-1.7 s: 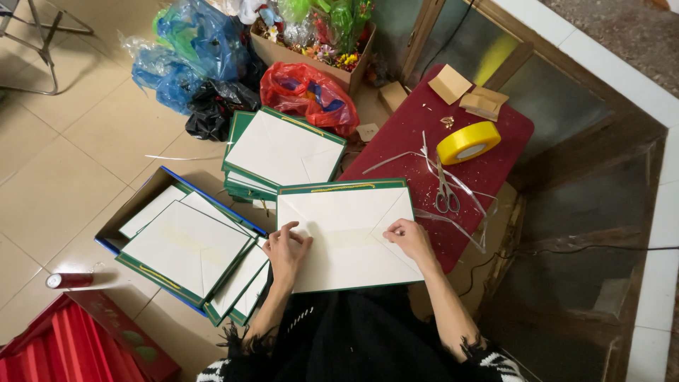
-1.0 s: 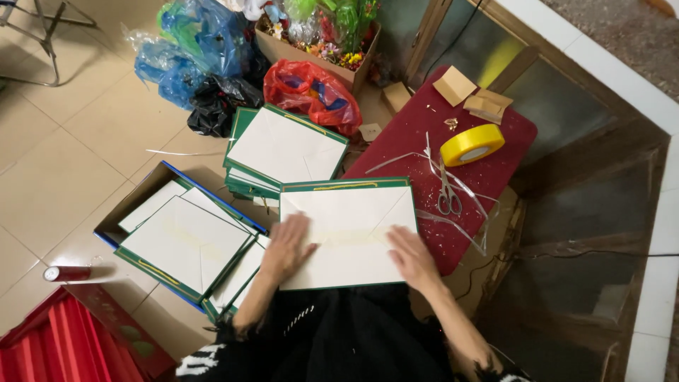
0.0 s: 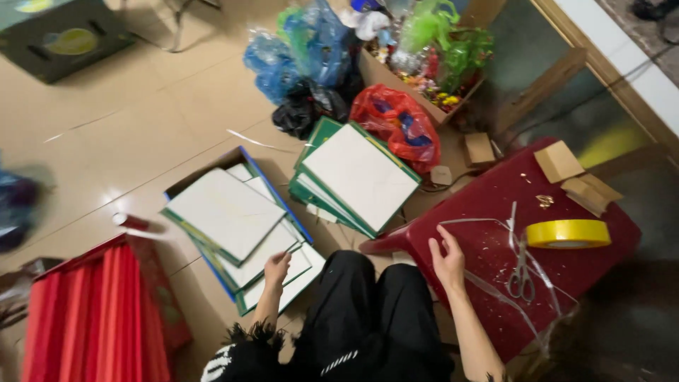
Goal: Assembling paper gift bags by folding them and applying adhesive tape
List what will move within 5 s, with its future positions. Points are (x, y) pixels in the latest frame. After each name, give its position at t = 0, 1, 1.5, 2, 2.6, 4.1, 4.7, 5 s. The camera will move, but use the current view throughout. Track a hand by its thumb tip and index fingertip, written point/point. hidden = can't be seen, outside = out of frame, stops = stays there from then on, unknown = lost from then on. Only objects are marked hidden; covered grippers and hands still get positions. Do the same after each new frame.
white and green paper bag: (361, 175) (356, 172) (383, 242) (390, 286) stops
metal scissors: (521, 272) (521, 272) (521, 272) (525, 270) (526, 272) (563, 256) (557, 271) (540, 289)
yellow tape roll: (568, 233) (568, 233) (568, 233) (568, 233) (568, 233) (579, 219) (568, 219) (568, 219)
left hand: (292, 252)/(284, 251) (372, 214)/(367, 213) (452, 330)/(453, 305) (431, 318)/(435, 296) (515, 238)/(512, 223) (495, 247)/(492, 249) (508, 253)/(503, 257) (512, 253)/(506, 256)
right hand: (431, 241)/(438, 226) (430, 234)/(435, 223) (446, 258)/(444, 241) (517, 284)/(530, 275) (523, 287)/(525, 273) (556, 272)/(568, 257) (548, 268)/(548, 265) (551, 290)/(516, 286)

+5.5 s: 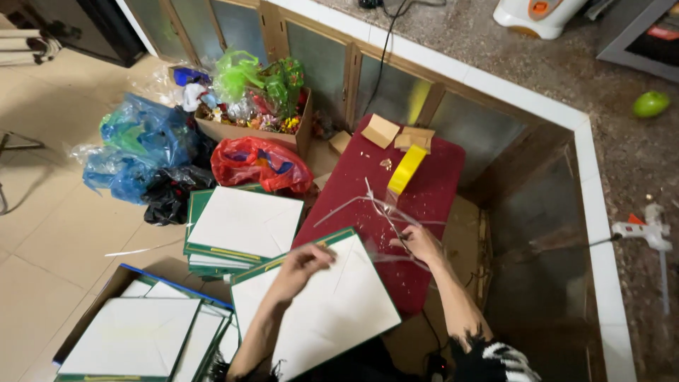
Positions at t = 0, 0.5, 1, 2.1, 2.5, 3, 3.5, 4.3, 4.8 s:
white and green paper bag: (318, 306) (318, 306) (318, 306) (315, 298) (316, 294) (303, 275) (251, 275) (139, 316) (139, 316)
strip of clear tape: (345, 258) (323, 298) (297, 291) (306, 303) (308, 301) (295, 282) hidden hidden hidden
left hand: (330, 261)/(333, 259) (310, 275)/(310, 262) (265, 291)/(258, 281) (275, 321)/(263, 324) (262, 311)/(236, 305) (254, 302)/(244, 304) (190, 331)/(182, 329) (244, 275)/(236, 272) (279, 253)/(270, 243)
right hand: (398, 241)/(400, 234) (358, 256)/(352, 236) (339, 293)/(332, 287) (343, 292)/(349, 288) (277, 334)/(269, 311) (276, 320)/(272, 294) (363, 257)/(370, 237) (314, 238)/(308, 227) (297, 228)/(296, 216)

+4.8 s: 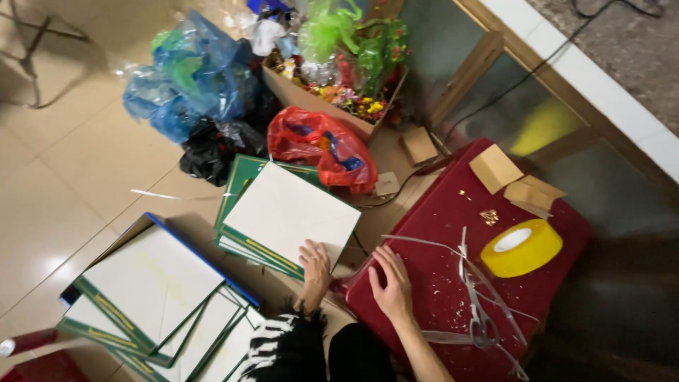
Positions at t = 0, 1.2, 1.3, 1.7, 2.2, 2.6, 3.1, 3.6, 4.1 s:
white and green paper bag: (290, 218) (351, 342) (367, 360) (368, 348) (368, 331) stops
metal scissors: (478, 317) (478, 317) (478, 317) (481, 294) (487, 309) (494, 314) (530, 283) (518, 265) (517, 271)
yellow tape roll: (521, 248) (521, 248) (521, 248) (521, 248) (521, 248) (521, 248) (527, 234) (531, 239) (529, 244)
strip of clear tape: hidden hidden hidden hidden hidden hidden hidden (484, 296) (488, 311)
left hand: (326, 260)/(320, 244) outside outside/(398, 378) outside/(394, 363) (481, 279)/(470, 261) (492, 272)/(482, 267) (483, 251)/(471, 256) (437, 318)/(431, 327) (448, 325)/(434, 331)
right hand: (369, 267)/(372, 252) (435, 343)/(431, 315) (442, 346)/(445, 321) (481, 314)/(494, 294) (493, 332)/(493, 310) (496, 336)/(499, 311) (527, 300)/(535, 280) (518, 275)/(517, 260) (508, 273)/(512, 260)

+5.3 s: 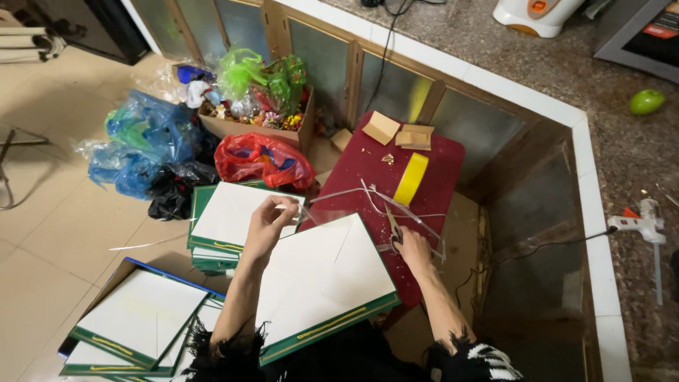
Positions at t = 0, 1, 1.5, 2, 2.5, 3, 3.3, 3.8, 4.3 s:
white and green paper bag: (321, 284) (321, 284) (321, 284) (313, 275) (315, 275) (278, 272) (154, 288) (153, 310) (153, 310)
strip of clear tape: (310, 215) (303, 259) (307, 261) (304, 265) (306, 265) hidden hidden hidden hidden
left hand: (299, 207)/(294, 204) (239, 261)/(245, 253) (265, 274)/(258, 277) (260, 276)/(252, 274) (259, 272)/(240, 273) (212, 298)/(200, 296) (145, 346)/(138, 347) (196, 330)/(196, 331) (276, 247)/(268, 234)
right hand: (396, 245)/(400, 232) (348, 257)/(348, 250) (350, 251)/(350, 244) (345, 253)/(346, 247) (275, 297)/(271, 276) (368, 258)/(368, 242) (375, 257)/(379, 237) (361, 247)/(366, 227) (302, 224)/(303, 206)

